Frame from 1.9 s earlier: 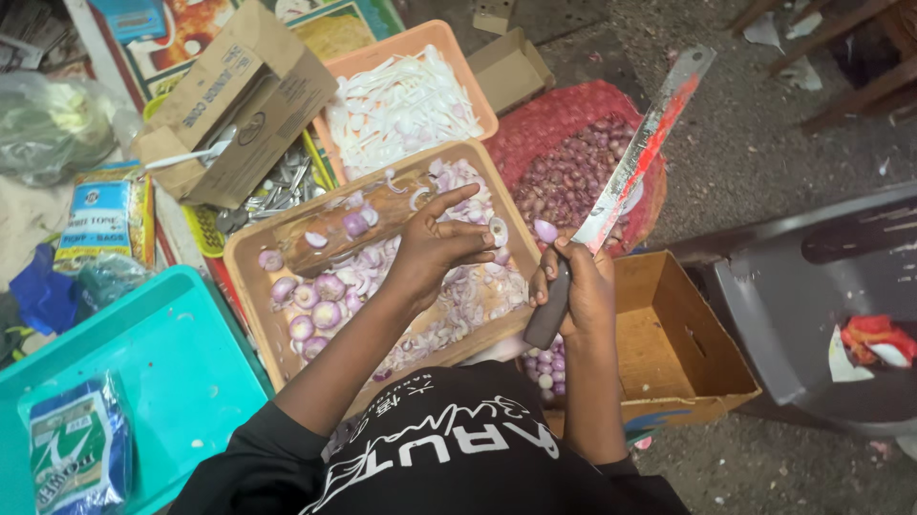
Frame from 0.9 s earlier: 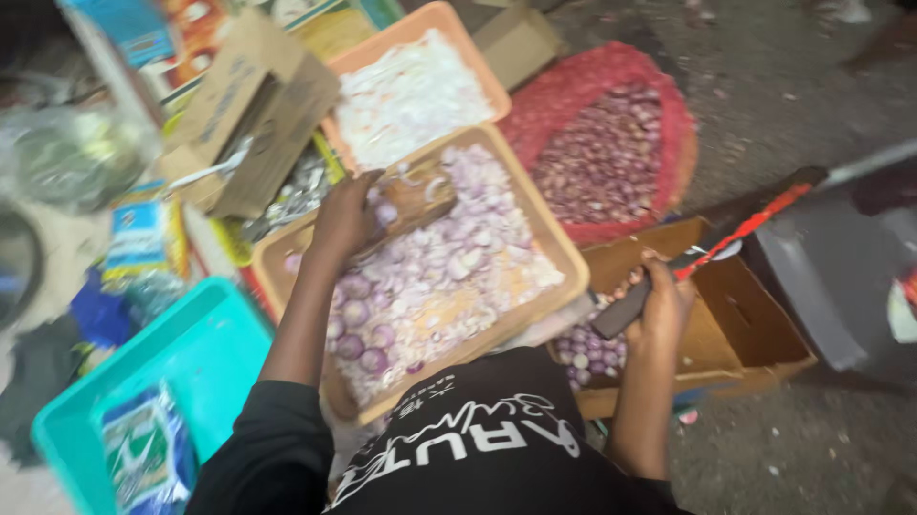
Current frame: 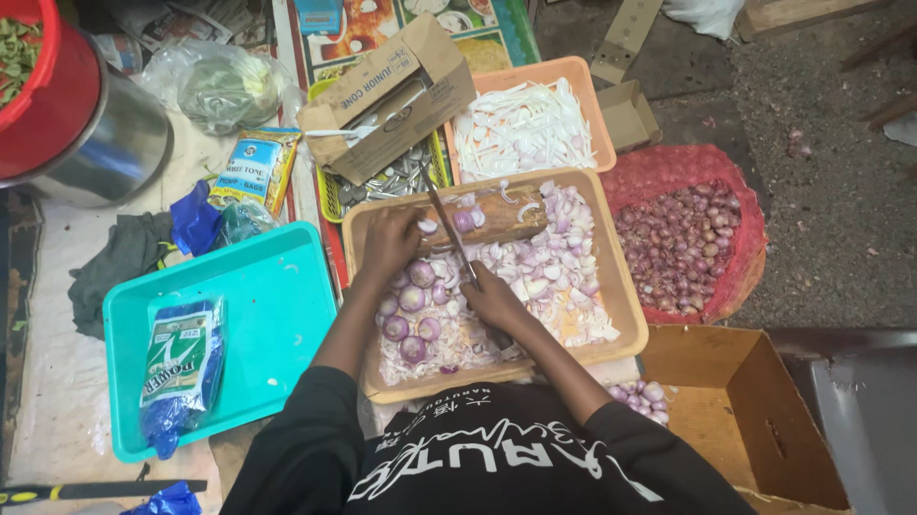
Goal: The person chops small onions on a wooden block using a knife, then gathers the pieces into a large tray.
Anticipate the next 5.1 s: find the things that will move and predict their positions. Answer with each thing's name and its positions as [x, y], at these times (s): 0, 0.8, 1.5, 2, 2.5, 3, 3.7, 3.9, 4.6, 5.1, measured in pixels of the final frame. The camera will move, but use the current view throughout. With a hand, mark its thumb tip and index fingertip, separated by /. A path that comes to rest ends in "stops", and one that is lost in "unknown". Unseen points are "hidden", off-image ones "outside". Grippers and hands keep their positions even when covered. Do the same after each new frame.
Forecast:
long knife with red-marked blade: [457, 246] [443, 242] [441, 234] [451, 233] [463, 240] [507, 239] [479, 238] [467, 226] [468, 236] [502, 234]
left hand: [415, 229]/[421, 213] [419, 232]/[419, 210] [420, 235]/[419, 215] [402, 235]/[396, 222] [393, 253]/[385, 236] [454, 222]/[459, 196] [458, 226]/[452, 211] [459, 226]/[451, 213] [457, 226]/[447, 204] [460, 231]/[457, 217]
right hand: [464, 285]/[468, 275] [455, 288]/[460, 280] [456, 285]/[461, 282] [459, 274]/[461, 270] [465, 275]/[471, 269] [506, 284]/[511, 287] [490, 286]/[497, 282] [473, 264]/[482, 260] [475, 279]/[486, 278] [495, 265]/[509, 255]

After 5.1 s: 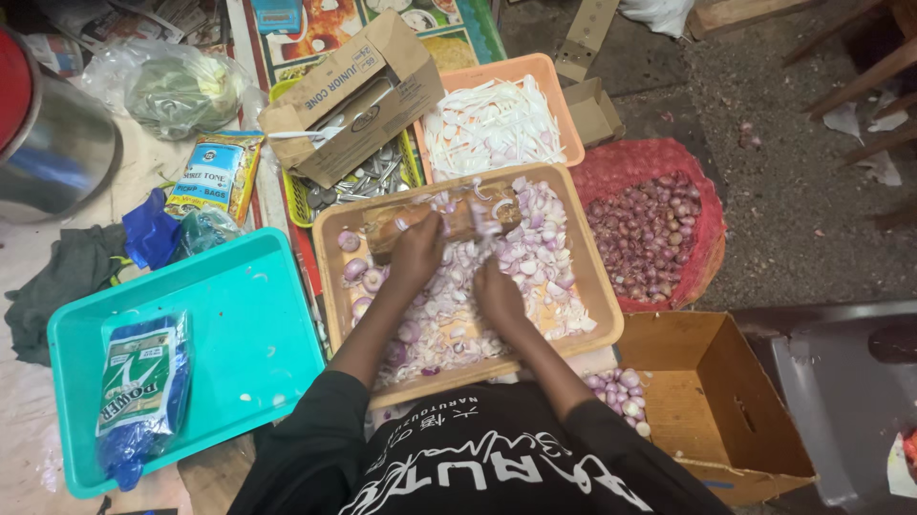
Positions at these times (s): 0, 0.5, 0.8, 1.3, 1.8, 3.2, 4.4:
long knife with red-marked blade: [484, 240] [473, 231] [485, 257] [495, 280] [441, 267] [488, 254] [448, 242]
peeled small red onion: hidden hidden [367, 298] [367, 298] [366, 295] [438, 216] [434, 210]
left hand: [443, 239]/[440, 225] [414, 278]/[412, 261] [384, 293]/[381, 280] [353, 297]/[350, 281] [387, 314]/[376, 302] [434, 235]/[424, 193] [434, 229]/[415, 201]
right hand: [479, 271]/[491, 261] [480, 286]/[489, 284] [484, 280]/[479, 292] [500, 309]/[500, 316] [450, 302]/[450, 310] [497, 322]/[504, 296] [460, 306]/[465, 261]

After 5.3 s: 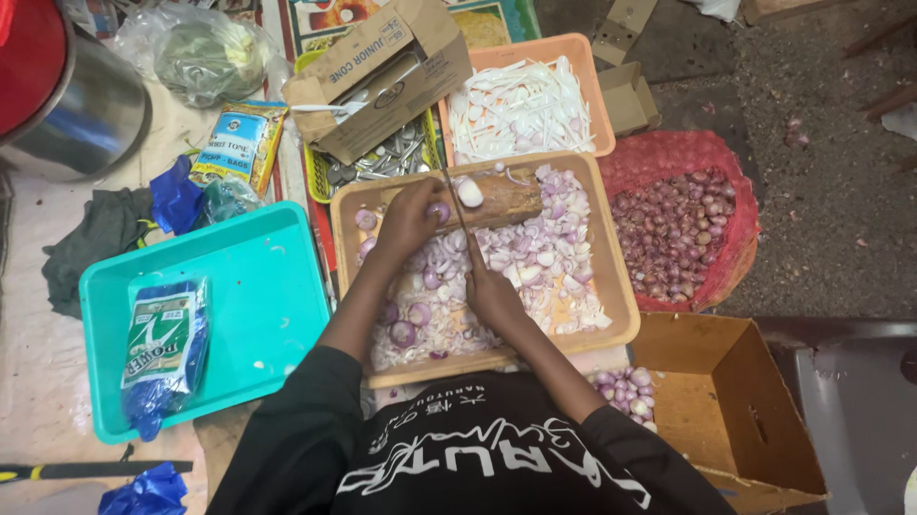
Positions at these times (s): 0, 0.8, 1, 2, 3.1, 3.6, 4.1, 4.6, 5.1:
long knife with red-marked blade: [463, 225] [458, 234] [458, 229] [455, 225] [450, 222] [449, 221] stops
left hand: [441, 210]/[439, 186] [443, 210]/[447, 197] [442, 211]/[448, 198] [441, 209]/[444, 197] [440, 205]/[438, 204] stops
right hand: [467, 276]/[475, 232] [469, 276]/[467, 232] [464, 272]/[466, 232] [462, 274]/[462, 230] [457, 271]/[459, 225] [454, 269]/[458, 223] stops

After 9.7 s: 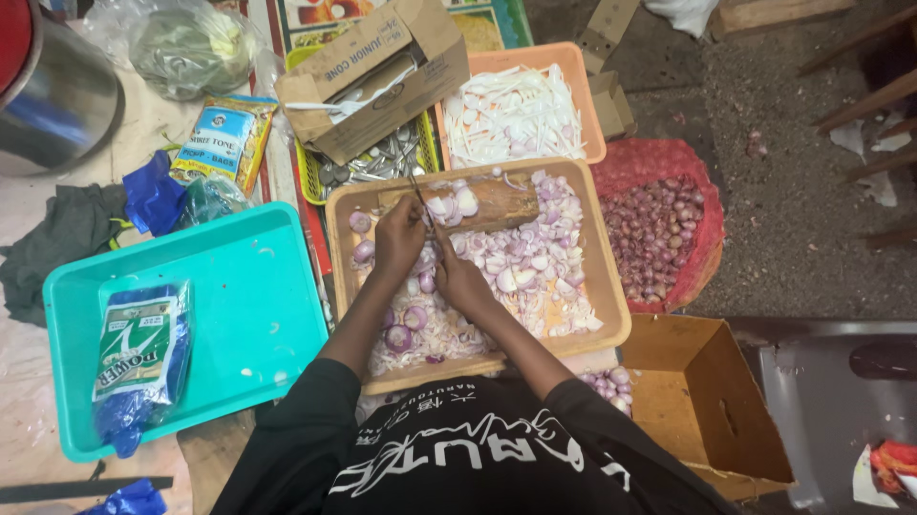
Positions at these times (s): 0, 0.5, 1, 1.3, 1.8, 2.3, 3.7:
long knife with red-marked blade: [434, 229] [448, 222] [443, 227] [441, 228] [441, 224] [438, 230] [481, 230]
left hand: [420, 219]/[419, 209] [430, 218]/[429, 204] [429, 213]/[426, 199] [427, 216]/[426, 203] [425, 217]/[423, 206] [422, 215]/[423, 205] [428, 200]/[418, 179]
right hand: [439, 266]/[442, 221] [450, 271]/[459, 224] [446, 270]/[451, 222] [445, 270]/[449, 224] [444, 271]/[450, 224] [439, 269]/[445, 223] [483, 286]/[493, 244]

